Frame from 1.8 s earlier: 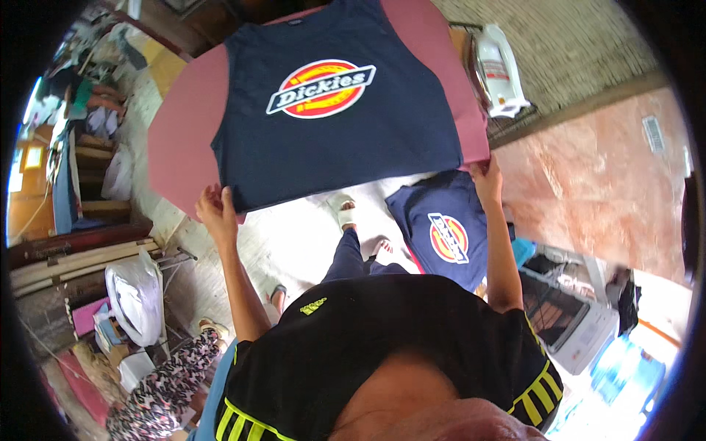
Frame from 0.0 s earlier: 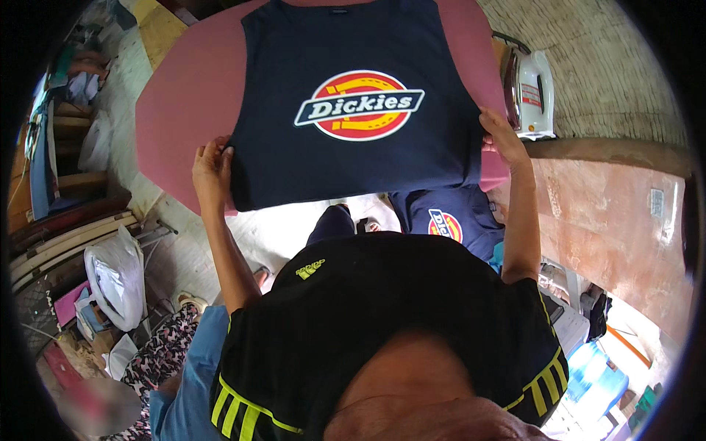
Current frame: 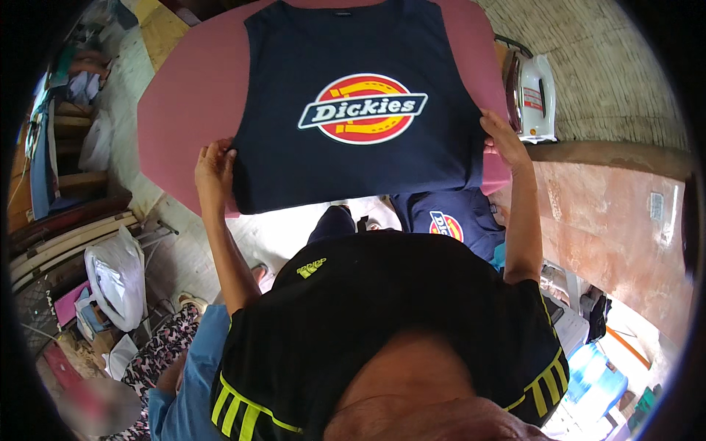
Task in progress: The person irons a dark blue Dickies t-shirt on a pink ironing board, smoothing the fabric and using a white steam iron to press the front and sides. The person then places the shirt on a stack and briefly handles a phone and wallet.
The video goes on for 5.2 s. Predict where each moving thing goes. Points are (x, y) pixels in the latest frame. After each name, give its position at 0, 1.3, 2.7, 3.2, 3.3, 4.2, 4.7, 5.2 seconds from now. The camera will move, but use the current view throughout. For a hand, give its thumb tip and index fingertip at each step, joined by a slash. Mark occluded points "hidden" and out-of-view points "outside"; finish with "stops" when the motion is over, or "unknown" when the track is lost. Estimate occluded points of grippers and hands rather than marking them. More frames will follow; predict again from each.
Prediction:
left hand: (232, 149)/(225, 141) (393, 12)/(369, 12) (472, 147)/(476, 143) (464, 149)/(470, 143) (463, 146)/(469, 141) (402, 32)/(389, 27) (416, 14)/outside (437, 7)/(433, 1)
right hand: (482, 119)/(476, 113) (482, 146)/(482, 132) (471, 203)/(475, 196) (473, 201)/(478, 198) (491, 189)/(497, 187) (475, 135)/(481, 125) (474, 135)/(476, 126) (486, 131)/(485, 120)

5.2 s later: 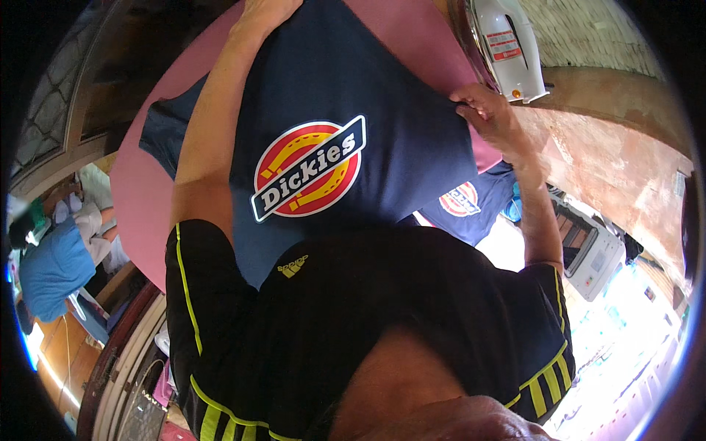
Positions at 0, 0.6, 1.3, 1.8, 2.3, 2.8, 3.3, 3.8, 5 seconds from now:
dark blue Dickies sleeveless shirt: (309, 169) (310, 169) (311, 164) (326, 153) (317, 149) (310, 150) (313, 152) (317, 157) (298, 162)
left hand: outside (331, 32)/(309, 0) (161, 102)/(155, 101) (144, 134)/(138, 132) (224, 247)/(222, 253) (215, 163)/(192, 152) (187, 124)/(162, 110) (187, 123)/(161, 112) (425, 134)/(429, 100)
right hand: (456, 109)/(450, 96) (458, 106)/(455, 97) (458, 96)/(456, 87) (174, 150)/(158, 139) (173, 139)/(152, 122) (213, 97)/(194, 95) (295, 26)/(279, 4) (292, 22)/outside (445, 95)/(449, 88)

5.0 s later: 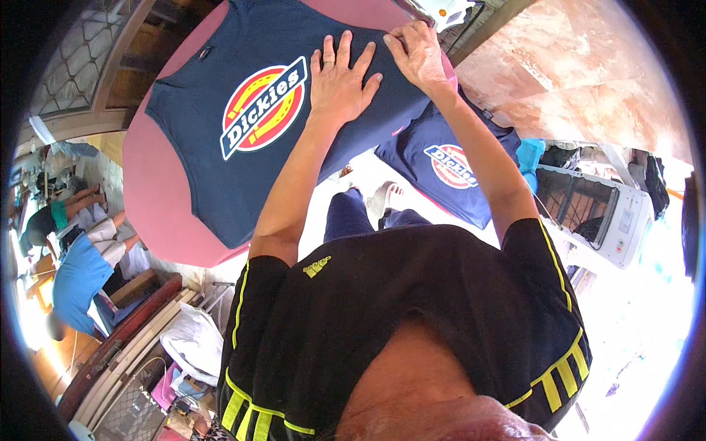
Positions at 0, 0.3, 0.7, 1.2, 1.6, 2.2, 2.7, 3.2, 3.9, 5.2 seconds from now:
white steam iron: (443, 10) (443, 10) outside (458, 11) (406, 77) (398, 55) (410, 100) (361, 124) (272, 186) (252, 197)
left hand: (379, 74)/(374, 43) (388, 84)/(382, 50) (376, 76)/(369, 45) (348, 59)/(334, 38) (320, 49)/(306, 27) (286, 36)/(271, 16) (273, 75)/(244, 59) (206, 201)/(196, 214) (207, 208)/(209, 208) (171, 95)/(161, 89)
right hand: (390, 38)/(394, 33) (393, 41)/(400, 38) outside outside (388, 53)/(404, 44) (368, 21)/(383, 11) (394, 96)/(406, 78) (352, 144)/(351, 120) (240, 221)/(245, 194) (201, 219)/(216, 210)

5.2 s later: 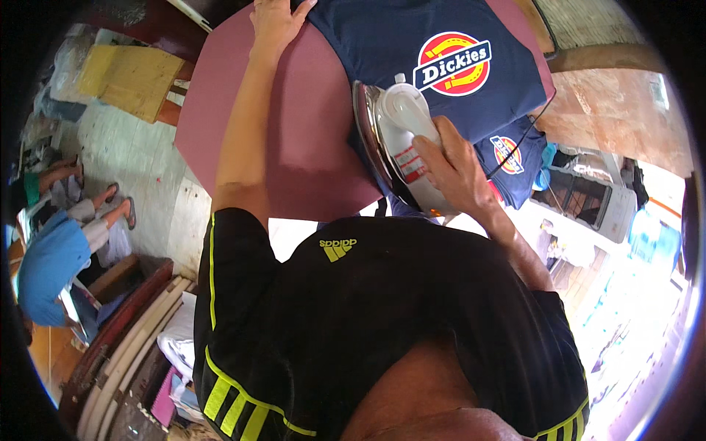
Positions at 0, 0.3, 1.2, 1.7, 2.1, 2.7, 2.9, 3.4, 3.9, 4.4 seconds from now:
white steam iron: (402, 144) (381, 124) (341, 45) (334, 33) (331, 30) (366, 95) (378, 135) (353, 69) (331, 43) (376, 87)
left hand: (311, 3)/outside outside outside outside outside outside stops
right hand: (416, 145)/(422, 141) (388, 127)/(388, 116) (339, 23)/(344, 30) (336, 19)/(333, 0) (337, 14)/outside (374, 84)/(375, 65) (390, 149)/(384, 125) (352, 61)/(345, 53) (328, 33)/(338, 31) (383, 89)/(379, 77)

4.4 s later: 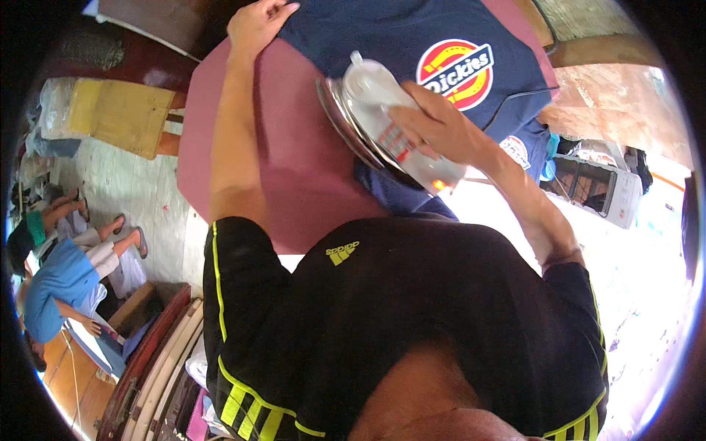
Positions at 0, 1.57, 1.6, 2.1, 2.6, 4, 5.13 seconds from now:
white steam iron: (385, 126) outside outside outside outside (430, 17) (338, 24)
left hand: (293, 7)/(279, 8) outside outside outside outside outside/(270, 14) (270, 30)/(261, 23)
right hand: (393, 129)/(386, 112) outside outside outside outside (429, 12)/outside outside

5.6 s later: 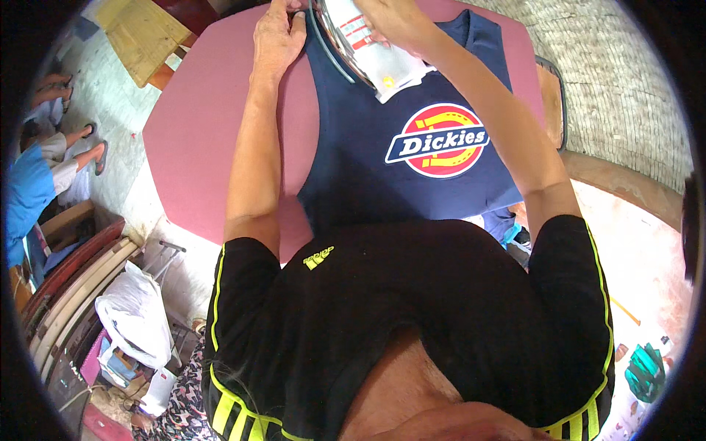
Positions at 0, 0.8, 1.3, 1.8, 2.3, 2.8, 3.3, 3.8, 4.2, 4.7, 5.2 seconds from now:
white steam iron: (363, 41) (387, 27) (529, 66) (512, 70) (489, 77) (460, 77) (458, 75) (560, 134) (525, 124) (523, 123) (532, 182)
left hand: (297, 13)/(294, 5) (289, 17)/(283, 9) (407, 60)/(376, 20) (399, 55)/(380, 19) (361, 39)/(318, 9) (351, 34)/(320, 9) (344, 33)/(314, 10) (468, 118)/(460, 79) (469, 127)/(461, 82) (473, 135)/(460, 84) (477, 136)/(464, 85)
right hand: outside outside (534, 47)/(530, 37) (521, 58)/(513, 46) (498, 72)/(500, 57) (473, 72)/(473, 54) (463, 63)/(462, 44) (574, 125)/(573, 116) (531, 116)/(537, 99) (533, 110)/(537, 96) (542, 179)/(546, 170)

